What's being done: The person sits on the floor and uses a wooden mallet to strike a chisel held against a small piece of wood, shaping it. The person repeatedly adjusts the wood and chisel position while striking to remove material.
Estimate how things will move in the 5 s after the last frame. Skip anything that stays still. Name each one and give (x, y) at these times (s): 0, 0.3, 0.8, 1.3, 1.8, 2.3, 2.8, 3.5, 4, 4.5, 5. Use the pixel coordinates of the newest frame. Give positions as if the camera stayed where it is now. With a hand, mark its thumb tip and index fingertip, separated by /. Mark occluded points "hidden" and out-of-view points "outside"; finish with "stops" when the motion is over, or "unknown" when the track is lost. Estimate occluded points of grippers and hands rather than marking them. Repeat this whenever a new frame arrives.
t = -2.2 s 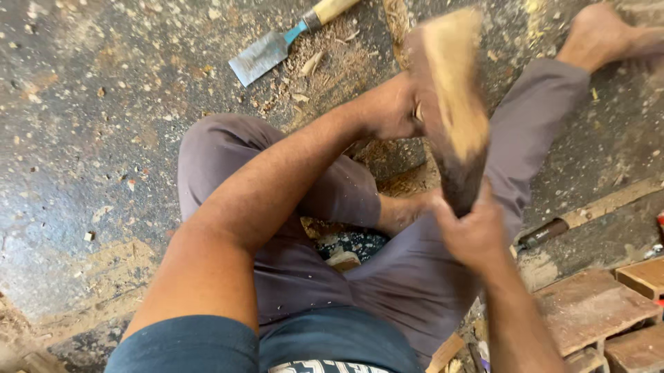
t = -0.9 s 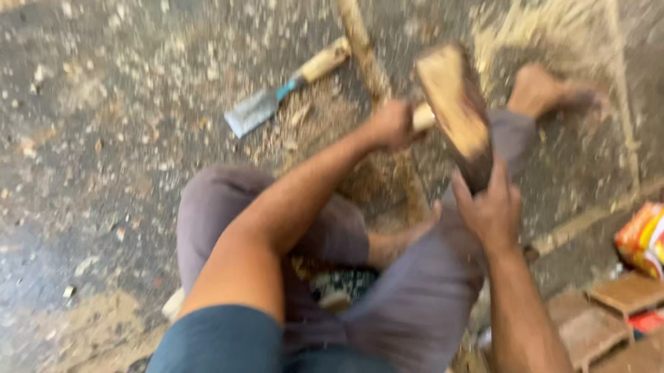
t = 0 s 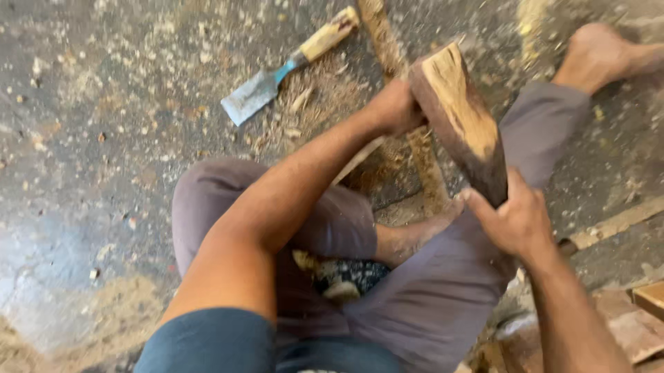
wooden mallet: (469, 135) (612, 232) (473, 210) (401, 225) (391, 213) (389, 213) (389, 222) (391, 231) (503, 277) (568, 367) outside
narrow chisel with wooden handle: (435, 102) (432, 104) (446, 49) (282, 112) (310, 113) stops
wide chisel with blue neck: (287, 68) (287, 68) (287, 68) (287, 68) (287, 68) (287, 68) (287, 68) (379, 34) (433, 181) (451, 173) (459, 185)
slotted piece of wood: (359, 159) (359, 159) (359, 159) (359, 159) (361, 130) (363, 143) (357, 155) (348, 186) stops
left hand: (443, 117)/(448, 103) (436, 130)/(447, 106) (461, 70)/(452, 33) (339, 73)/(339, 49) (339, 122)/(331, 103) (325, 130)/(322, 98) (322, 123)/(306, 109) (356, 36)/(366, 5) (441, 166)/(445, 151) (450, 171)/(465, 152) (466, 188)/(492, 162)
right hand: (474, 193)/(500, 172) (582, 238)/(590, 216) (439, 253)/(438, 249) (393, 253)/(394, 246) (386, 225)/(380, 220) (384, 223)/(376, 220) (384, 237)/(376, 229) (376, 257)/(383, 241) (447, 310)/(452, 297) outside/(530, 357) outside/(578, 347)

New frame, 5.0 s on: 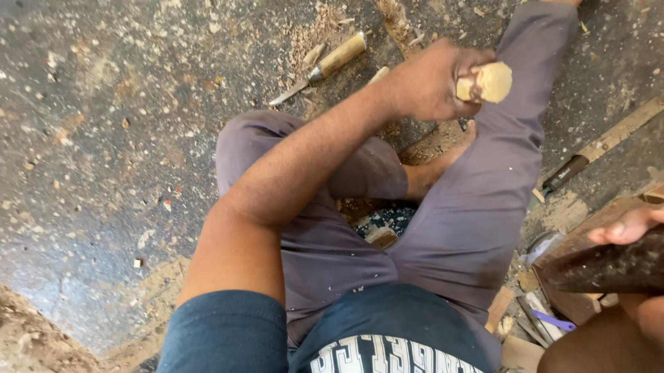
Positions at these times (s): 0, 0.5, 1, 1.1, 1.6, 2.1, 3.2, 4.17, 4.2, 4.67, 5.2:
wooden mallet: (617, 267) (624, 87) (487, 54) (497, 75) (482, 156) (601, 175) (418, 179) stops
wide chisel with blue neck: (481, 84) (461, 71) (439, 66) (446, 79) (419, 78) (428, 59) (391, 1) (499, 96) (499, 97) (476, 100) (348, 7)
slotted piece of wood: (379, 76) (379, 76) (379, 76) (379, 76) (379, 76) (379, 76) hidden (350, 92) (350, 93) (382, 112) (382, 112)
left hand: (481, 104)/(502, 72) (462, 96)/(471, 59) (442, 91)/(454, 54) (442, 99)/(451, 70) (417, 92)/(419, 63) (430, 93)/(423, 83) (453, 17)/(440, 21) (327, 99)/(312, 75) (327, 99)/(312, 77) (380, 68)/(366, 49) (409, 37)/(392, 23)
right hand: (593, 253)/(611, 220) (527, 148)/(637, 81) (480, 134)/(541, 61) (477, 140)/(534, 71) (461, 193)/(502, 158) (531, 224)/(596, 188) (425, 164)/(467, 110) (444, 123)/(458, 91) (445, 124)/(458, 91) (450, 143)/(459, 107) (422, 178)/(449, 144)

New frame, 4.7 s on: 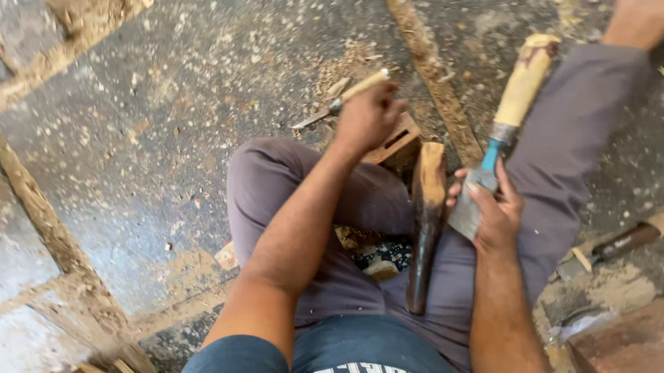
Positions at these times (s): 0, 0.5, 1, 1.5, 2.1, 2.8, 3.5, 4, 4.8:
wooden mallet: (427, 220) (427, 220) (428, 213) (582, 287) (485, 201) (569, 292) (544, 280) (549, 302) (486, 148)
wide chisel with blue neck: (495, 150) (363, 84) (373, 103) (428, 118) (438, 152) (430, 105) (369, 107) hidden hidden
left hand: (406, 104)/(397, 83) (404, 87)/(390, 72) (421, 108)/(416, 102) (462, 127)/(451, 111) (466, 171)/(482, 139) (431, 106)/(417, 90) (420, 126)/(408, 101) unknown
right hand: (473, 188)/(489, 152) (439, 219)/(478, 188) (411, 240)/(454, 199) (527, 328)/(650, 292) (475, 254)/(553, 206) (528, 319)/(604, 304) (510, 313)/(570, 301) (492, 317)/(582, 328) (425, 200)/(482, 155)

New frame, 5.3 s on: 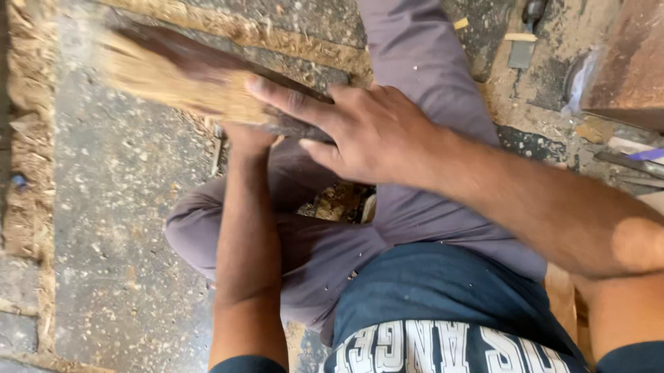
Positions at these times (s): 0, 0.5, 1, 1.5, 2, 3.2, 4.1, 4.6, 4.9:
wooden mallet: (228, 91) (230, 66) (234, 77) (234, 74) (242, 83) (545, 56) (507, 66) (302, 7) (187, 54)
wide chisel with blue neck: hidden hidden hidden hidden hidden (228, 66) (205, 93) (213, 63) (223, 50)
left hand: (282, 80)/(258, 60) (298, 90)/(259, 55) (301, 84)/(270, 53) (289, 84)/(245, 53) (287, 90)/(257, 66) (243, 47)/(227, 47) (226, 68)/(221, 81) (233, 41)/(231, 50) (249, 34)/(243, 30)
right hand: (308, 153)/(265, 91) (313, 139)/(286, 52) (311, 146)/(279, 52) (307, 139)/(264, 45) (310, 148)/(271, 55) (534, 115)/(579, 47) (501, 120)/(538, 43) (349, 105)/outside (228, 115)/outside

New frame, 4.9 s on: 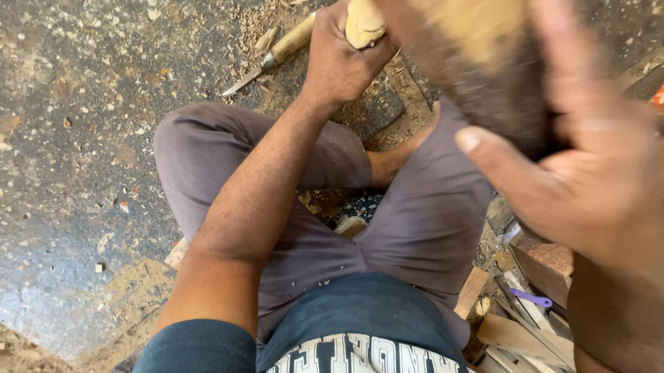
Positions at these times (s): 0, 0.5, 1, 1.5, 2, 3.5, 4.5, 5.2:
wooden mallet: (488, 62) (502, 45) (383, 38) (406, 30) (445, 55) (498, 179) (449, 43) (433, 77)
wide chisel with blue neck: (364, 25) (371, 35) hidden hidden hidden (397, 36) (389, 68) (365, 85)
left hand: (398, 36)/(394, 28) (399, 50)/(390, 41) (392, 70)/(395, 36) (380, 67)/(393, 38) (379, 77)/(387, 53) (424, 43)/(407, 29) (418, 63)/(412, 43) (396, 87)/(404, 60)
right hand: (440, 118)/outside (442, 121)/(475, 13) (431, 135)/(458, 42) (426, 139)/(462, 15) (441, 160)/(544, 41) (480, 215)/(519, 182) (418, 156)/(429, 44) (446, 171)/(501, 80)

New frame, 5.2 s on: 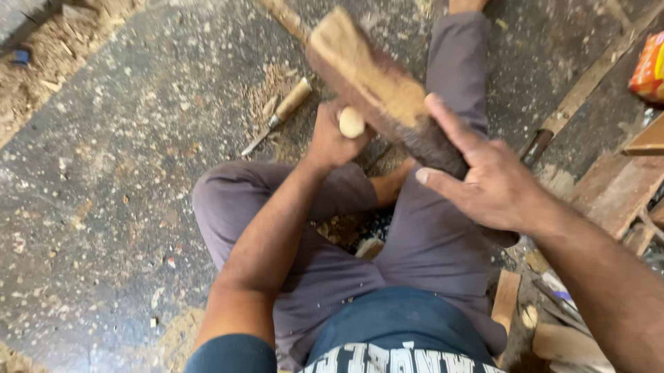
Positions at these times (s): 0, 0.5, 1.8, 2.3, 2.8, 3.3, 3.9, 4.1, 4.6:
wooden mallet: (392, 104) (371, 93) (350, 115) (475, 191) (500, 191) (500, 185) (411, 106) (514, 51) (493, 47)
wide chisel with blue neck: (351, 122) (342, 120) hidden (319, 150) (318, 100) (341, 100) (354, 95) (358, 93) (368, 99)
left hand: (375, 119)/(376, 97) (364, 116)/(362, 98) (336, 132)/(328, 107) (348, 127)/(339, 121) (349, 92)/(337, 93) (367, 95)/(355, 97) (383, 90)/(375, 80) (384, 95)/(375, 88) (383, 100)/(379, 81)
right hand: (427, 174)/(440, 94) (400, 160)/(397, 71) (392, 175)/(386, 103) (466, 222)/(496, 189) (490, 228)/(501, 212) (491, 222)/(503, 208) (468, 165)/(472, 92) (500, 161)/(542, 64) (433, 123)/(448, 27)

